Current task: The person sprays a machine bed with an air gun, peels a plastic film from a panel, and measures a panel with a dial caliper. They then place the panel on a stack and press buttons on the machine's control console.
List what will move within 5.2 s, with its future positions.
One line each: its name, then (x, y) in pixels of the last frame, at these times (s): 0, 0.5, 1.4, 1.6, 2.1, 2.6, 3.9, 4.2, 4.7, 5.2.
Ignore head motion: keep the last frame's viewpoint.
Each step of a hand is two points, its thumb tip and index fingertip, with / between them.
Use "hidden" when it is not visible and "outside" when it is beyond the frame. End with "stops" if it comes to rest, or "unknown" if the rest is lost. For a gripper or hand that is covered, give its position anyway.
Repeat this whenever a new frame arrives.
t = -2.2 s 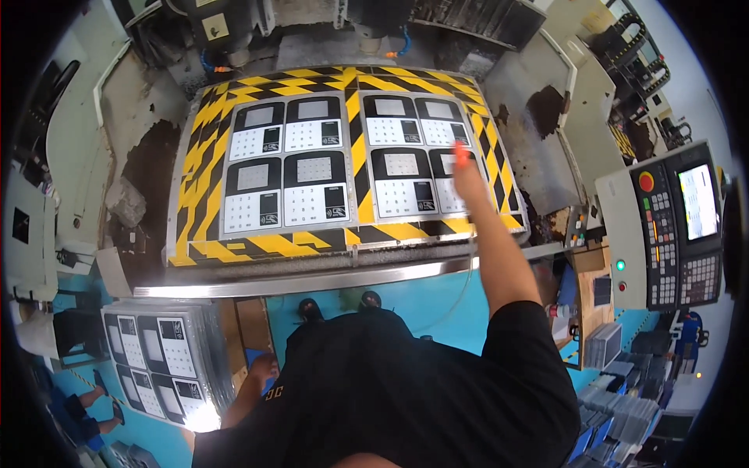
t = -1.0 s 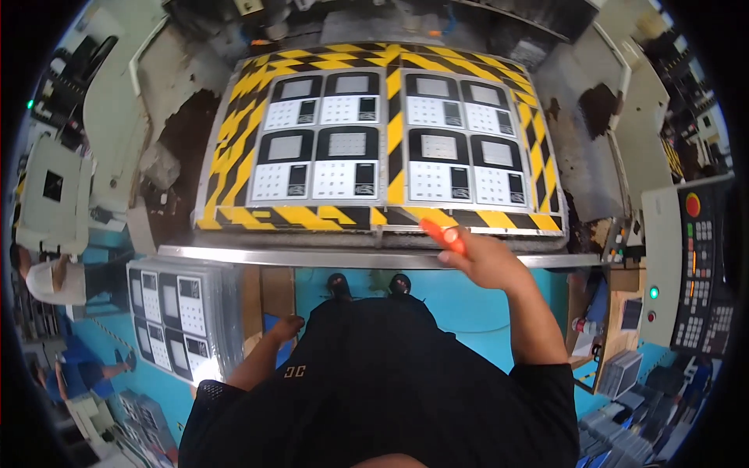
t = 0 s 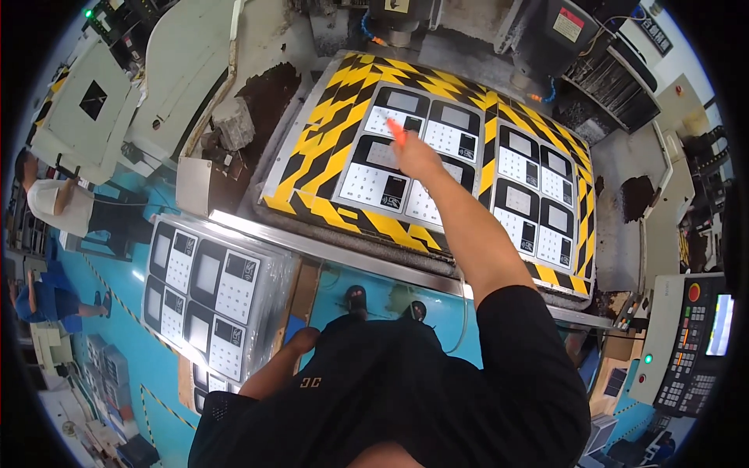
orange air gun: (397, 133) (445, 214) (595, 245) (551, 299) (525, 283) (617, 309) (599, 317) stops
left hand: (318, 336)/(319, 338) (323, 328)/(324, 333) (332, 315)/(329, 318) (324, 331)/(321, 330) (344, 318)/(340, 321) (331, 346)/(330, 342) (332, 179)/(328, 184) (332, 177)/(328, 185) (341, 167)/(344, 166) (346, 180)/(357, 171)
right hand: (398, 143)/(412, 143) (449, 227)/(465, 217) (577, 247)/(584, 249) (536, 306)/(547, 296) (505, 289)/(508, 278) (607, 301)/(601, 293) (585, 318)/(587, 316) (586, 316)/(589, 315) (570, 324)/(572, 324) (453, 315)/(453, 311)

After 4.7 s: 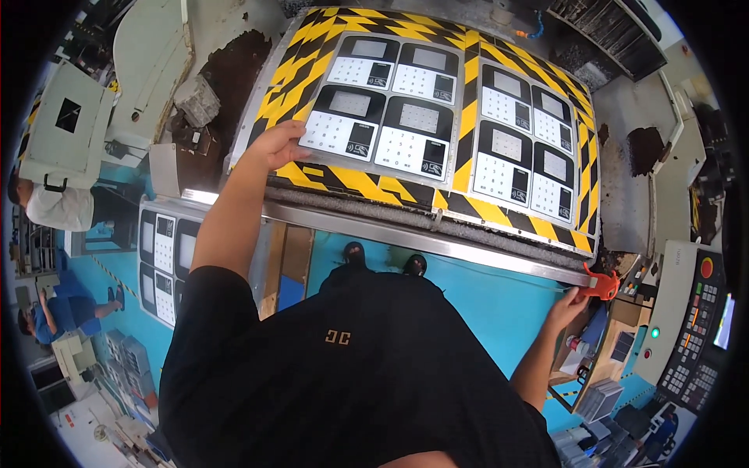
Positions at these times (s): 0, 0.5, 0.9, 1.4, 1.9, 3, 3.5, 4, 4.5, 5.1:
sheet of black-and-white keypad panels: (387, 96) (386, 94) (387, 107) (372, 124) (375, 131) (368, 153) (378, 159) (270, 402) outside outside
clear plastic film: hidden hidden hidden hidden hidden (173, 232) (191, 380) (422, 439) (339, 441) (343, 377)
left hand: (305, 126)/(310, 124) (294, 137)/(308, 126) (291, 166)/(307, 150) (280, 173)/(299, 162) (287, 181)/(306, 169) (294, 209)/(304, 207) (288, 232)/(292, 198) (192, 403)/(188, 389) outside outside
right hand: (576, 287)/(579, 288) (428, 278)/(431, 272) (322, 204)/(322, 170) (303, 205)/(300, 182) unknown

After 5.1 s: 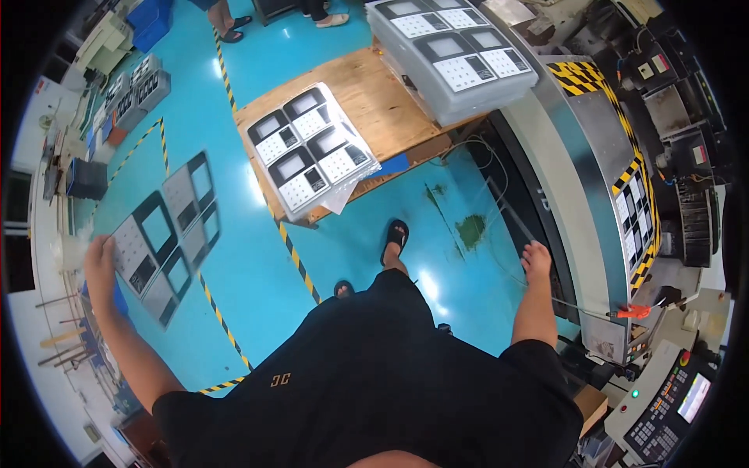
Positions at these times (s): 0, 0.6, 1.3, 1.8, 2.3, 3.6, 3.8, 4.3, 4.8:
orange air gun: (637, 311) (637, 311) (631, 318) (655, 270) (554, 61) (473, 1) (425, 11) (497, 12) (554, 73)
sheet of black-and-white keypad panels: (170, 238) (221, 128) outside (443, 38) (449, 42) (454, 41) (446, 45) (456, 44) (452, 46)
clear plastic film: (506, 211) (502, 188) (498, 165) hidden hidden hidden hidden hidden hidden
left hand: (109, 241)/(112, 243) (104, 140)/(106, 147) outside (376, 64)/(377, 61) (385, 62)/(396, 69) (408, 75)/(415, 80) (410, 89)/(413, 84) (412, 87)/(416, 81) (395, 57)/(404, 61)
right hand: (532, 241)/(531, 240) (480, 184)/(479, 182) (611, 311)/(607, 314) (646, 271)/(641, 273) (559, 127)/(567, 120) (476, 28)/(487, 40) (435, 37)/(452, 42) (498, 36)/(511, 49) (555, 117)/(564, 122)

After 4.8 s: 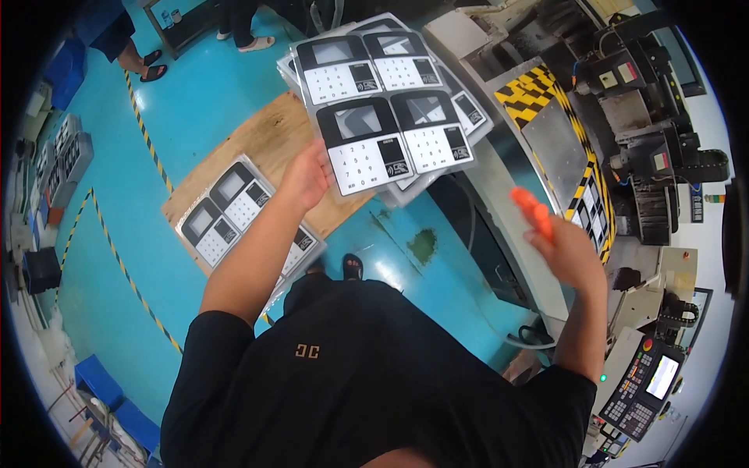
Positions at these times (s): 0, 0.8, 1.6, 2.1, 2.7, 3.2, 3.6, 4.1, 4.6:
orange air gun: (534, 213) (581, 194) (381, 247) (438, 208) (567, 222) stops
sheet of black-and-white keypad panels: (387, 97) (386, 95) (386, 95) (386, 95) (381, 96) (395, 124) (405, 132) (276, 231) (272, 283)
left hand: (321, 141)/(332, 138) (308, 150)/(318, 153) (236, 300)/(238, 299) (260, 238)/(261, 233) (316, 88)/(325, 98) (344, 162)/(367, 158) (367, 250)/(363, 194) (356, 329)/(342, 283) (348, 386)/(354, 357)
right hand: (522, 247)/(530, 237) (568, 196)/(561, 209) (383, 267)/(395, 257) (448, 222)/(447, 213) (484, 214)/(478, 214) (463, 185)/(455, 177) (449, 185)/(448, 163) (387, 341)/(353, 247) (368, 385)/(340, 307)

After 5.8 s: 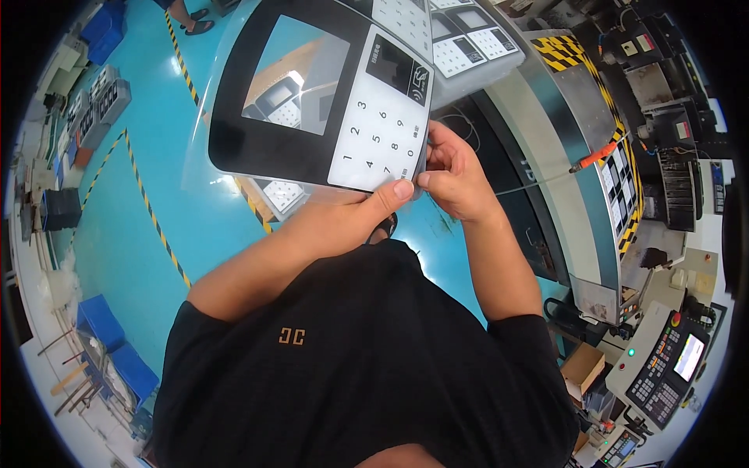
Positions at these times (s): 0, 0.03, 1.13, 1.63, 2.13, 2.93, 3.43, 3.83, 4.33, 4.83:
sheet of black-and-white keypad panels: (339, 88) (339, 88) (336, 77) (340, 59) (335, 62) (315, 69) (317, 93) (235, 102) (278, 73) (286, 134)
single keypad panel with grey back: hidden hidden hidden hidden (407, 132) (393, 131) (407, 167) (500, 227) (481, 256) (482, 259)
left hand: (408, 180)/(405, 189) (407, 179)/(406, 188) (399, 162)/(405, 172) (389, 144)/(403, 135) (374, 127)/(392, 116) (340, 119)/(347, 107) (319, 129)/(325, 129) (236, 121)/(240, 120) (231, 107)/(238, 104) (267, 177)/(263, 177)
right hand: (420, 179)/(401, 123) (420, 180)/(401, 124) (417, 166)/(398, 116) (412, 166)/(400, 108) (419, 142)/(408, 128) (426, 127)/(429, 127) (447, 161)/(442, 162) (523, 236)/(520, 236) (503, 256)/(503, 258) (503, 256)/(503, 259)

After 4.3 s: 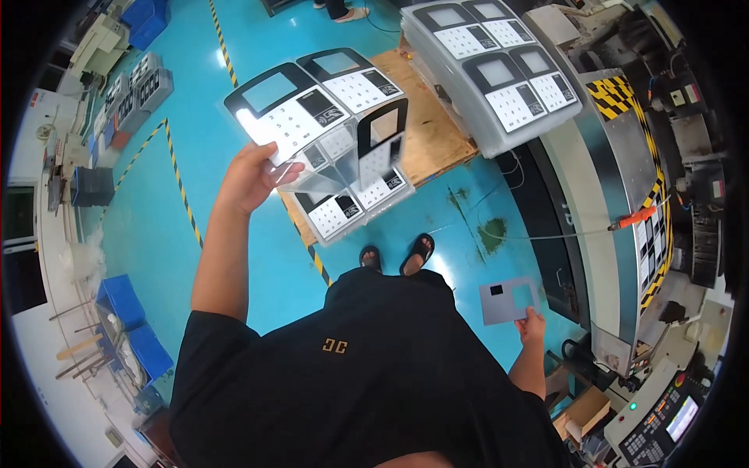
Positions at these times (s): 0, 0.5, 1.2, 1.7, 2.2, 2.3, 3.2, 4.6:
sheet of black-and-white keypad panels: (328, 117) (331, 160) (332, 172) stops
single keypad panel with grey back: (509, 301) (509, 307) (513, 287) (469, 258) (456, 242) (444, 233) (482, 264) hidden
left hand: (276, 143)/(283, 137) (308, 199)/(303, 197) (319, 235)/(310, 234) (384, 235)/(390, 232) (418, 247)/(429, 233) (413, 244)/(421, 230) (464, 271)/(466, 255) (169, 283)/(171, 277)
right hand: (530, 304)/(530, 305) (530, 307)/(530, 309) (529, 289)/(533, 288) (515, 266)/(506, 256) (650, 327)/(636, 288) unknown

